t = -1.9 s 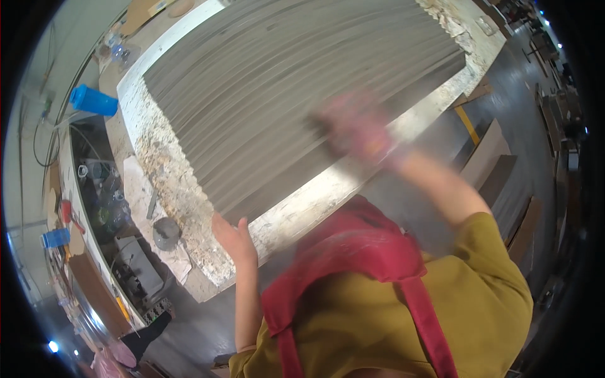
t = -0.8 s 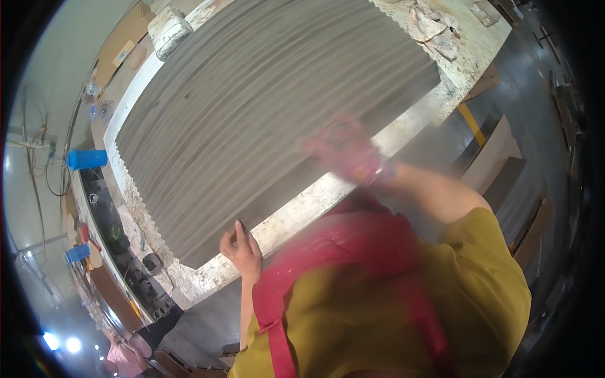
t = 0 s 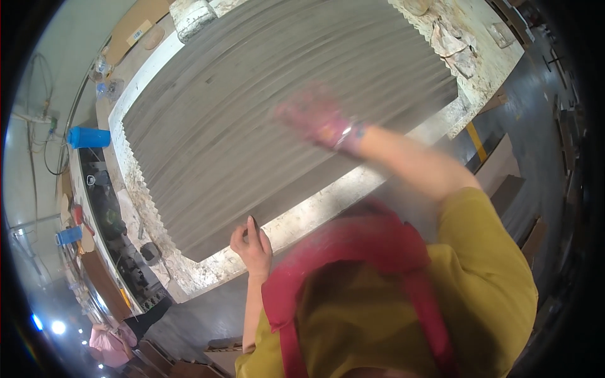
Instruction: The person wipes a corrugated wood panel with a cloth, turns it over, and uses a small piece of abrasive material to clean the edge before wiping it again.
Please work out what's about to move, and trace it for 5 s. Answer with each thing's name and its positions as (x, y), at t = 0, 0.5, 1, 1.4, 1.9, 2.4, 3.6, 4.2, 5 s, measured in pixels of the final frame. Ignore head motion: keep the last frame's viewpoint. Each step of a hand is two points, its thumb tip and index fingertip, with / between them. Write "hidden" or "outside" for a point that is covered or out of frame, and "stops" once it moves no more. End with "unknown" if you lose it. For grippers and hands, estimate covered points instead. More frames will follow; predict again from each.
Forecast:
small gray abrasive piece: (280, 112) (357, 53) (388, 101) (378, 114) (382, 42) (411, 18) outside (239, 43) hidden
left hand: (259, 232)/(251, 218) (260, 231)/(250, 217) (260, 231)/(250, 218) (257, 231)/(246, 217) (251, 234)/(237, 220) (253, 239)/(236, 227) (186, 258)/(185, 255) (191, 256)/(189, 256) (195, 258)/(192, 259)
right hand: (306, 113)/(297, 102) (358, 78)/(345, 60) (391, 129)/(378, 109) (388, 135)/(370, 120) (387, 71)/(375, 50) (418, 29)/(411, 20) (351, 3)/outside (251, 50)/(237, 41) outside

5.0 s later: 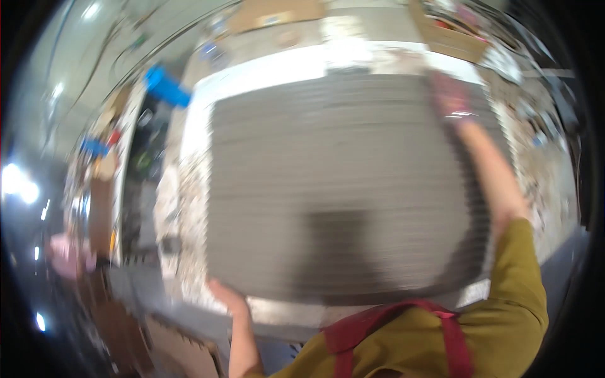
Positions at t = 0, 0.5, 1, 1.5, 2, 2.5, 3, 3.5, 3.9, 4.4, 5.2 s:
small gray abrasive piece: hidden hidden hidden (320, 125) (229, 137) (248, 130) (275, 111) (307, 91) (348, 128) (255, 154) (427, 218)
left hand: (214, 280)/(208, 276) (212, 281)/(203, 274) (216, 274)/(210, 268) (220, 281)/(214, 274) (230, 290)/(215, 274) (231, 291)/(220, 273) (232, 293)/(223, 275) (232, 292)/(220, 273) (234, 292)/(219, 271) (234, 289)/(217, 269) (232, 286)/(202, 271)
right hand: (431, 91)/(431, 76) (468, 88)/(466, 88) (516, 117)/(517, 105) (333, 136)/(331, 118) (241, 145)/(239, 143) (258, 137)/(251, 128) (250, 112)/(248, 106) (322, 100)/(319, 86) (358, 139)/(356, 119) (268, 165)/(264, 153) (422, 232)/(428, 214)

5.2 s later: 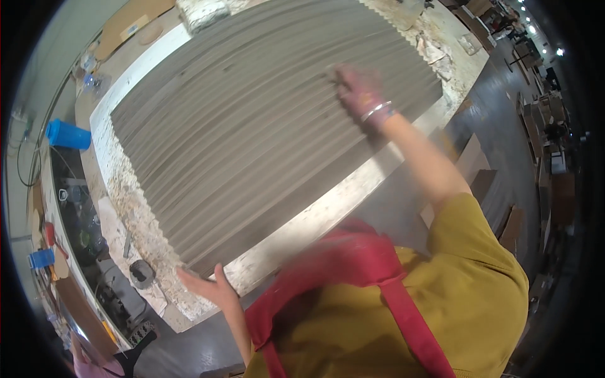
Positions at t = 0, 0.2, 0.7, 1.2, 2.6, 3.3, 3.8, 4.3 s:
small gray abrasive piece: (333, 72) (283, 127) (373, 101) hidden (113, 228) stops
left hand: (215, 265)/(179, 269) (273, 247)/(262, 234) (279, 223)/(278, 225) (282, 216)/(279, 219) (159, 282)/(134, 268) (225, 244)/(224, 229) (347, 175)/(344, 172) (346, 173)/(342, 172)
right hand: (338, 89)/(333, 73) (311, 141)/(304, 110) (397, 104)/(391, 87) (418, 57)/(405, 53) (109, 207)/(101, 200) (402, 71)/(402, 57) (425, 50)/(434, 40) (456, 49)/(448, 47)

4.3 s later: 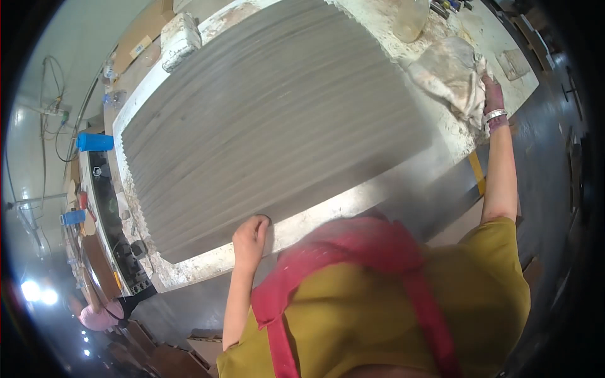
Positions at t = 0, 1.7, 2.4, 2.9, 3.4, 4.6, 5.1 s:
stained white wiping cloth: (452, 77) (433, 63) (257, 116) (252, 110) (314, 61) (203, 109) (178, 156)
left hand: (265, 223)/(265, 221) (276, 223)/(274, 217) (245, 227)/(217, 206) (246, 119)/(236, 104) (322, 63)/(325, 58) (212, 110)/(203, 91) (196, 156)/(185, 133)
right hand: (484, 70)/(476, 66) (435, 61)/(431, 46) (227, 146)/(221, 114) (377, 69)/(381, 47) (371, 72)/(374, 51) (364, 71)/(363, 46) (375, 64)/(371, 44)

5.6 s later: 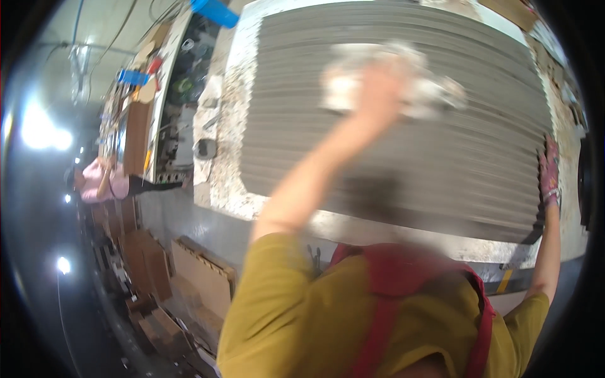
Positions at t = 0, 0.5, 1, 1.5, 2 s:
stained white wiping cloth: (386, 81) (331, 83) (471, 136) (348, 33) (400, 57)
left hand: (400, 93)/(410, 73) (329, 87)/(343, 68) (467, 161)/(479, 134) (337, 50)/(332, 24) (412, 77)/(412, 51)

